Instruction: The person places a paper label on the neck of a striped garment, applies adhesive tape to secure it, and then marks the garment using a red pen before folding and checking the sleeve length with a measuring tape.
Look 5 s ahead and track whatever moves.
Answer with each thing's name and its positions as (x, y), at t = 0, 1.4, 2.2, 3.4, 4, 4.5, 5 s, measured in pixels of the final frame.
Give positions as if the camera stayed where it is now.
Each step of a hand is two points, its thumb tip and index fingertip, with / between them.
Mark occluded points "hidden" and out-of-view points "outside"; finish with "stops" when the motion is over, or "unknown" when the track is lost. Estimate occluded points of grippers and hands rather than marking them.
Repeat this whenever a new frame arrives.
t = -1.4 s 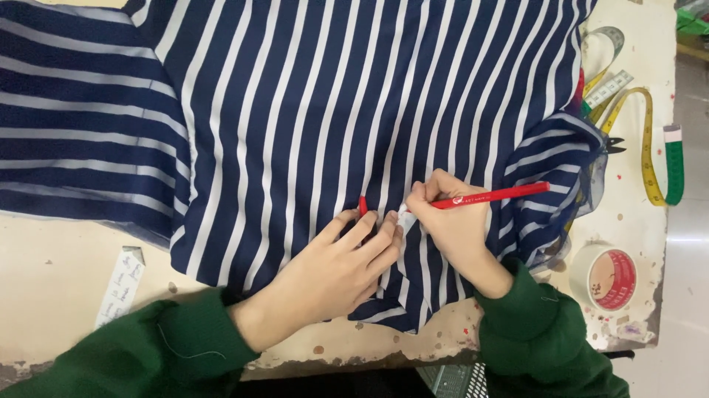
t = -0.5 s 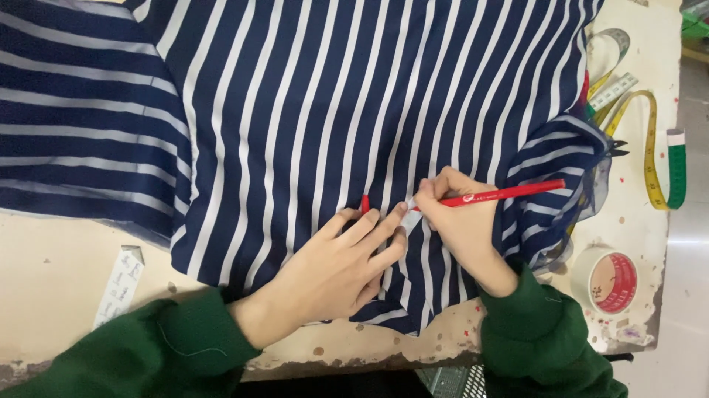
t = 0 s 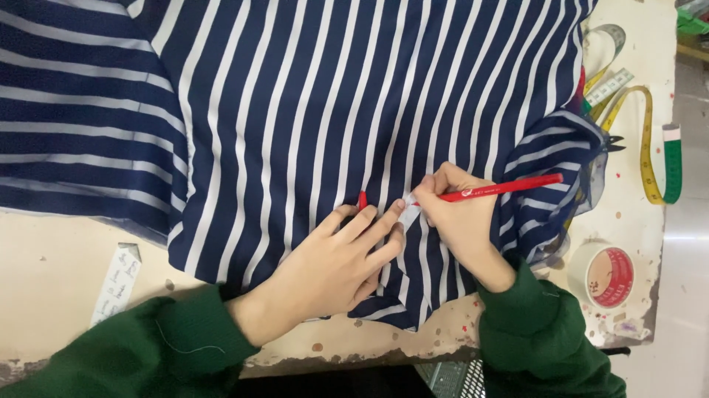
navy and white striped garment: (354, 130) (354, 130) (354, 130) (341, 91) (316, 93) (338, 127) (368, 133)
red pen: (490, 190) (532, 175) (511, 229) (652, 227) (662, 216) hidden hidden
adhesive tape roll with red core: (603, 275) (603, 275) (603, 275) (657, 184) (660, 182) (646, 207) (646, 207)
left hand: (381, 271)/(399, 233) (366, 250)/(399, 207) (377, 215)/(386, 165) (111, 32)/outside (103, 24)/outside (107, 21)/outside (168, 266)/(157, 250)
right hand: (422, 176)/(435, 205) (493, 143)/(476, 181) (440, 189)/(438, 217) (635, 219)/(621, 191) (624, 199)/(664, 178) (631, 181)/(643, 169) (287, 367)/(288, 330)

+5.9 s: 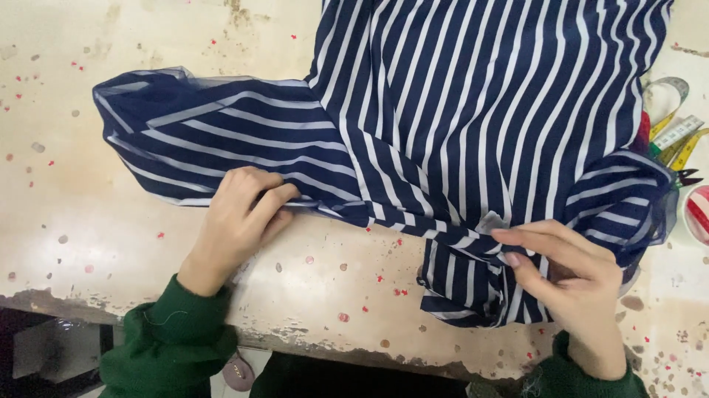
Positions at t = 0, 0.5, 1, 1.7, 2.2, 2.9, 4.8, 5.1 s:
navy and white striped garment: (465, 149) (502, 149) (553, 142) (572, 122) (587, 145) (574, 140) (572, 153) (569, 157)
left hand: (287, 197)/(290, 189) (194, 151)/(225, 126) (209, 218)/(205, 217) (411, 246)/(391, 245) (433, 261)/(413, 230) (388, 216)/(408, 208) (354, 210)/(384, 180) (105, 201)/(110, 181)
right hand: (506, 251)/(500, 239) (656, 323)/(647, 316) (606, 291)/(575, 251) (452, 251)/(471, 215) (510, 238)/(448, 214) (466, 247)/(444, 241) (523, 262)/(553, 179) (618, 278)/(586, 247)

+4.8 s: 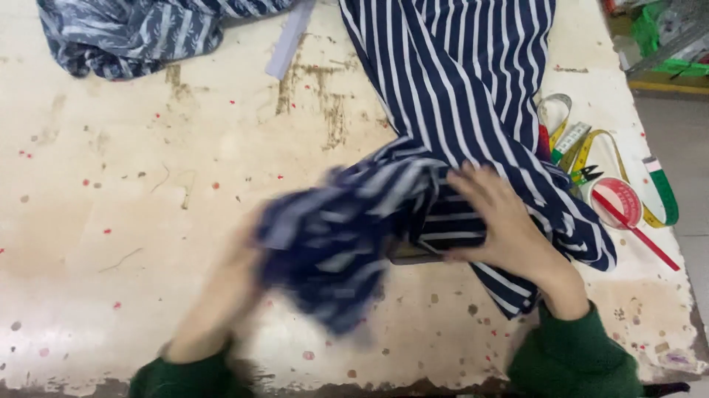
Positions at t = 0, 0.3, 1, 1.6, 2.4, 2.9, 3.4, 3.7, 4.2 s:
navy and white striped garment: (460, 149) (451, 153) (414, 142) (408, 156) (415, 148) (419, 150) (398, 133) (403, 135) (390, 131)
left hand: (285, 221)/(307, 193) (60, 257)/(64, 238) (81, 267)/(80, 247) (89, 273)/(93, 296) (65, 240)/(53, 237) (186, 260)/(181, 234) (97, 279)/(126, 270) (34, 295)/(49, 294) (223, 254)/(222, 221)
right hand: (448, 245)/(455, 172) (523, 244)/(494, 223) (414, 207)/(405, 165) (403, 174)/(386, 151) (437, 146)/(431, 134) (220, 250)/(205, 219) (248, 231)/(224, 225) (272, 207)/(249, 199) (262, 221)/(237, 221)

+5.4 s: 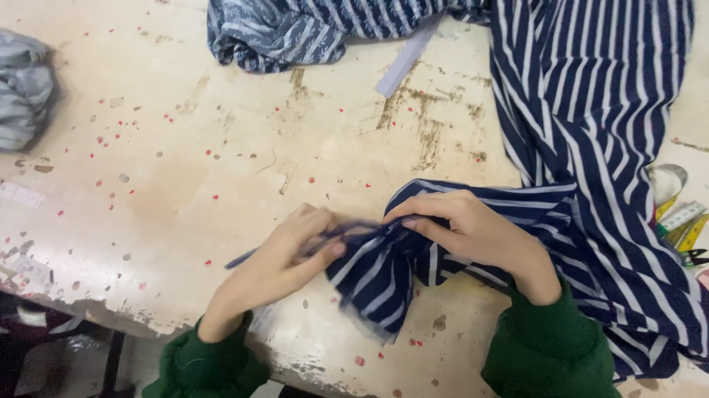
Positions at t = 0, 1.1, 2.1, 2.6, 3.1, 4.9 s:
navy and white striped garment: (576, 171) (583, 177) (575, 217) (573, 217) (565, 195) (533, 185)
left hand: (341, 244)/(343, 245) (276, 243)/(264, 277) (296, 258)/(303, 232) (226, 208)/(228, 205) (287, 221)/(294, 200) (268, 218)/(274, 205)
right hand: (406, 221)/(385, 218) (412, 223)/(389, 219) (551, 319)/(556, 293) (623, 279)/(619, 267) (593, 292)/(587, 260) unknown

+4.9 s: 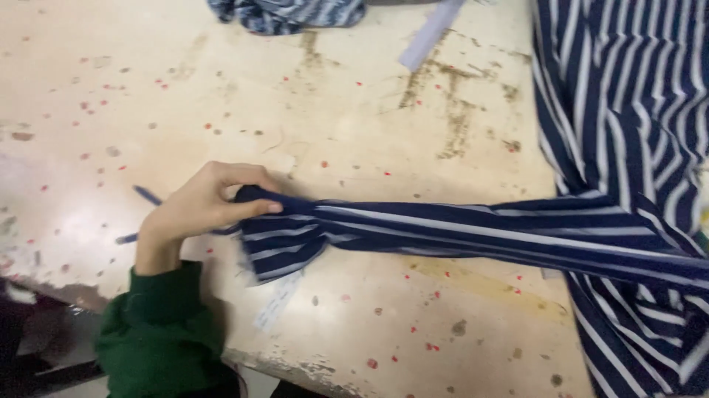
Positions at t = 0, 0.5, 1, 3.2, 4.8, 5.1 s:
navy and white striped garment: (615, 199) (604, 202) (571, 212) (570, 162) hidden (412, 192)
left hand: (288, 213)/(295, 198) (268, 194)/(273, 202) (159, 199)/(156, 191) (483, 348)/(537, 305) unknown

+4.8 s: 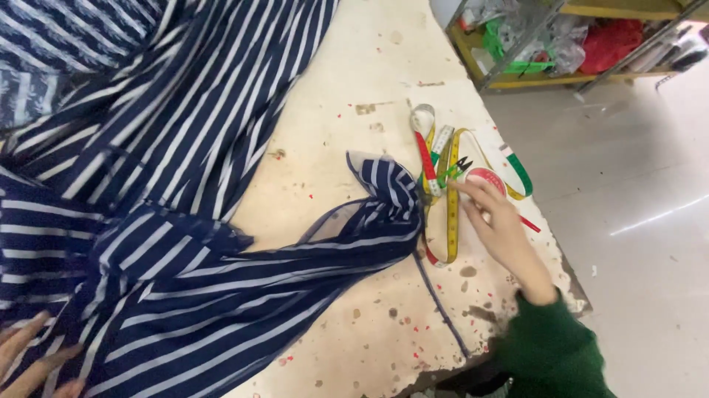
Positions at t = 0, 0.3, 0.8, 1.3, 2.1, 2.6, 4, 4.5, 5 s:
navy and white striped garment: hidden (86, 243) (85, 232) (72, 233) (71, 232) (76, 234) (115, 249) (173, 206) (148, 218)
right hand: (459, 203)/(449, 183) (376, 159)/(383, 148) (297, 272)/(308, 231) (316, 228)/(268, 232) (314, 212)/(280, 216) (318, 251)/(297, 206) (589, 225)/(579, 225) (453, 239)/(442, 242) (450, 241)/(449, 234)

